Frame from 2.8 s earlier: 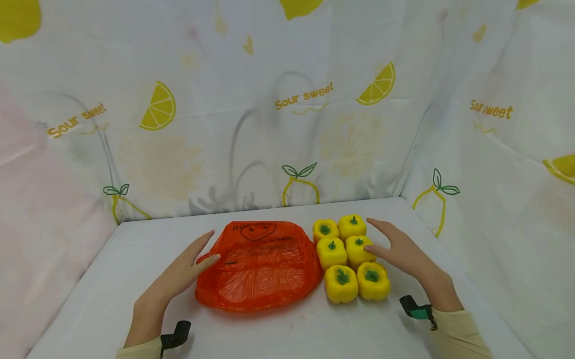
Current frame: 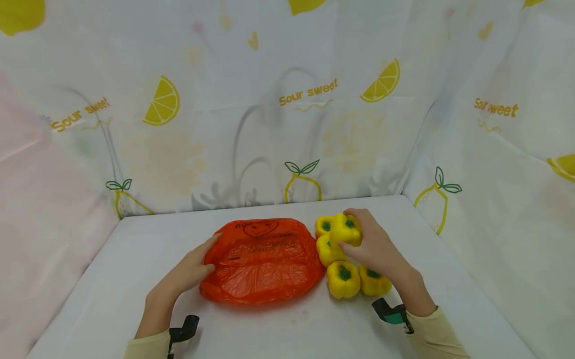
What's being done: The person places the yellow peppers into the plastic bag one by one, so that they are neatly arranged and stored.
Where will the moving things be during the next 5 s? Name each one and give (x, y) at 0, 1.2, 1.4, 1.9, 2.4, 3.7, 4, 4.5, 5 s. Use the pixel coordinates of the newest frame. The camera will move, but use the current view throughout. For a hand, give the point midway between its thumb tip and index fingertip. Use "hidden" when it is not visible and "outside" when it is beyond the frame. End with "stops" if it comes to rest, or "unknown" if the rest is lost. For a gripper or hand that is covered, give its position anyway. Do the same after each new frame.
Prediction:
yellow bell pepper: (346, 231) (272, 242) (265, 241) (247, 244) (237, 245) stops
right hand: (339, 229) (266, 240) (257, 242) (239, 244) (232, 246) (259, 239) (278, 241) (315, 238) (325, 247)

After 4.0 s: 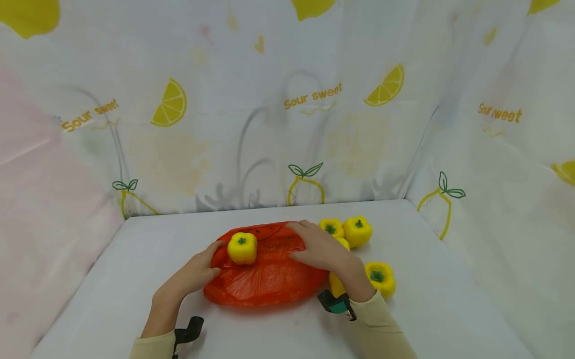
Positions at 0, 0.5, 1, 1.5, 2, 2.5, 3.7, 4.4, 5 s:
yellow bell pepper: (343, 245) (343, 245) (334, 250) (331, 253) (329, 246) (316, 238) (278, 244) (271, 246) (270, 248)
right hand: (282, 242) (318, 240) (328, 249) (323, 253) (323, 243) (310, 236) (269, 244) (265, 245) (271, 243)

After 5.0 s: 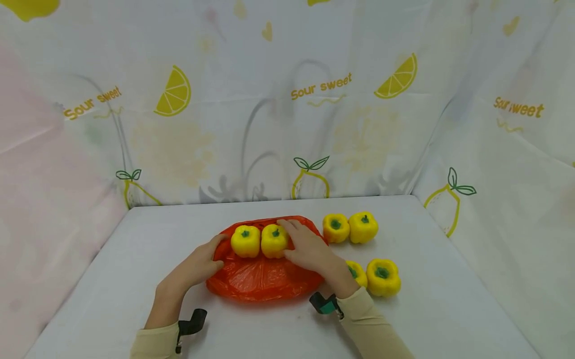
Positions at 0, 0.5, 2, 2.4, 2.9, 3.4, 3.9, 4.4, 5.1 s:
yellow bell pepper: (336, 228) (336, 228) (332, 231) (330, 234) (329, 237) (331, 237) (330, 230) (318, 226) (300, 244)
right hand: (275, 238) (293, 225) (322, 230) (319, 232) (319, 234) (321, 237) (323, 228) (313, 225) (289, 243)

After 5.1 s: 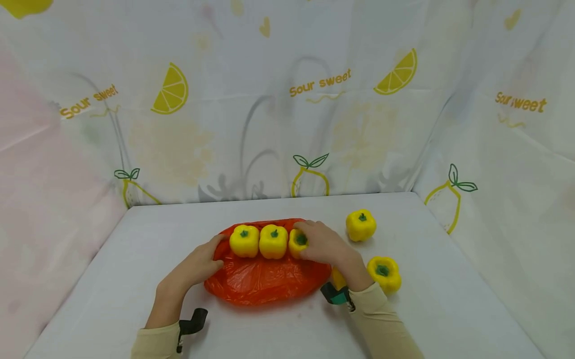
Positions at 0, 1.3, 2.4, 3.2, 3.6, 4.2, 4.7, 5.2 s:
yellow bell pepper: (361, 225) (361, 225) (358, 231) (345, 221) (327, 225) (291, 243) (260, 256) (241, 269)
right hand: (289, 241) (345, 211) (352, 230) (339, 219) (320, 223) (284, 241) (252, 254) (236, 270)

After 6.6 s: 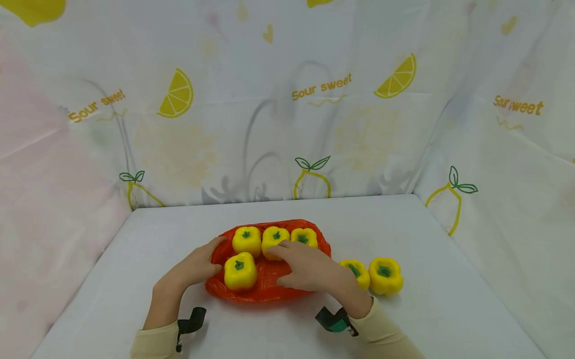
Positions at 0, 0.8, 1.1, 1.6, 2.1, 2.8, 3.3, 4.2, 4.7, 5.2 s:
yellow bell pepper: (356, 274) (356, 274) (356, 274) (347, 277) (344, 270) (329, 249) (304, 255) (272, 271) stops
right hand: (266, 270) (318, 263) (333, 276) (335, 276) (337, 271) (322, 249) (297, 255) (268, 279) (276, 276) (300, 268)

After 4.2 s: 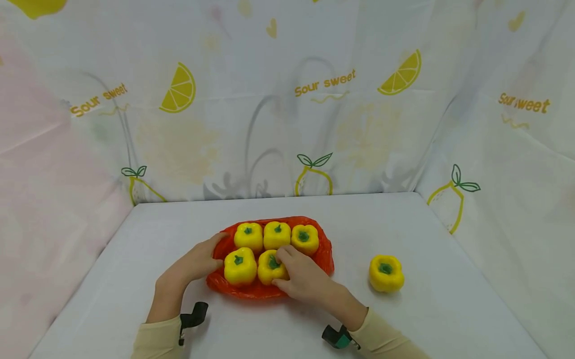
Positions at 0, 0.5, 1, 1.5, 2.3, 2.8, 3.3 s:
yellow bell pepper: (386, 273) (386, 273) (386, 273) (386, 273) (388, 273) (374, 260) (340, 247)
right hand: (269, 276) (277, 272) (301, 264) (330, 270) (373, 272) (363, 258) (331, 246)

